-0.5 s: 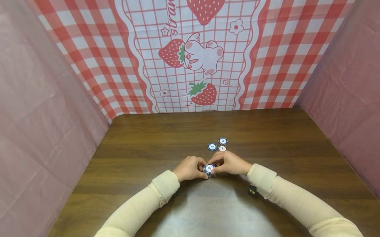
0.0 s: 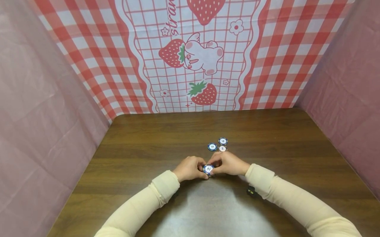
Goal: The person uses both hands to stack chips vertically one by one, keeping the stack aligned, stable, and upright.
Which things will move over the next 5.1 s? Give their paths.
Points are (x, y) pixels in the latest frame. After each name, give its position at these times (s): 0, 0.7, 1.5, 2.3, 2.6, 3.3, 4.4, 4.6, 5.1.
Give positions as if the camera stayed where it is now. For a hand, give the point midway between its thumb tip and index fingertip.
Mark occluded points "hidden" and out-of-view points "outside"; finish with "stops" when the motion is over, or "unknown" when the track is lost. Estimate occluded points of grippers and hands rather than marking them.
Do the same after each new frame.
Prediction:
right hand: (212, 169) (212, 169) (215, 159) (228, 144) (229, 144) (226, 146) (224, 149) stops

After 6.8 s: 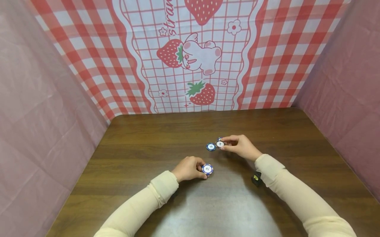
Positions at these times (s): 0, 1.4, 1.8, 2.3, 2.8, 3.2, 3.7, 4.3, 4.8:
brown poker chip: (220, 144) (210, 164) (209, 167) stops
right hand: (224, 145) (213, 164) (212, 167) (210, 168) (210, 168) (211, 167) (214, 157) (218, 144) (216, 142)

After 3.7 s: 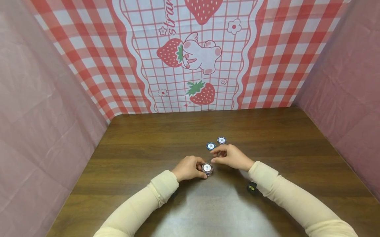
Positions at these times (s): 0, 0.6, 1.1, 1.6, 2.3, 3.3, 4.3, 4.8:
right hand: (214, 157) (218, 144) (216, 141) (215, 143) (214, 146) (215, 149) (219, 145) (220, 148)

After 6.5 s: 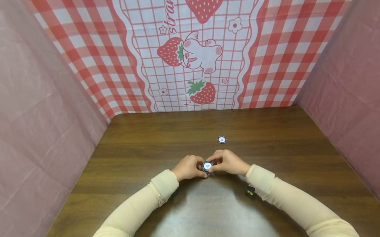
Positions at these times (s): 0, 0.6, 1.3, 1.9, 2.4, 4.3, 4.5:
right hand: (210, 166) (210, 167) (210, 163) (218, 145) (224, 134) (225, 139) (225, 140)

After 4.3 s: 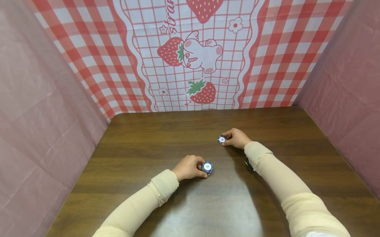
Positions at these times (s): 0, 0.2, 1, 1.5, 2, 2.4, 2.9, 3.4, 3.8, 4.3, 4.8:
dark blue poker chip: (221, 140) (222, 140) (222, 141) (223, 138) (223, 136) (221, 138) (219, 144) (214, 153) (211, 159) (209, 164) hidden
right hand: (225, 139) (225, 140) (226, 142) (226, 139) (226, 137) (225, 139) (222, 145) (218, 153) (214, 159) (212, 163) unknown

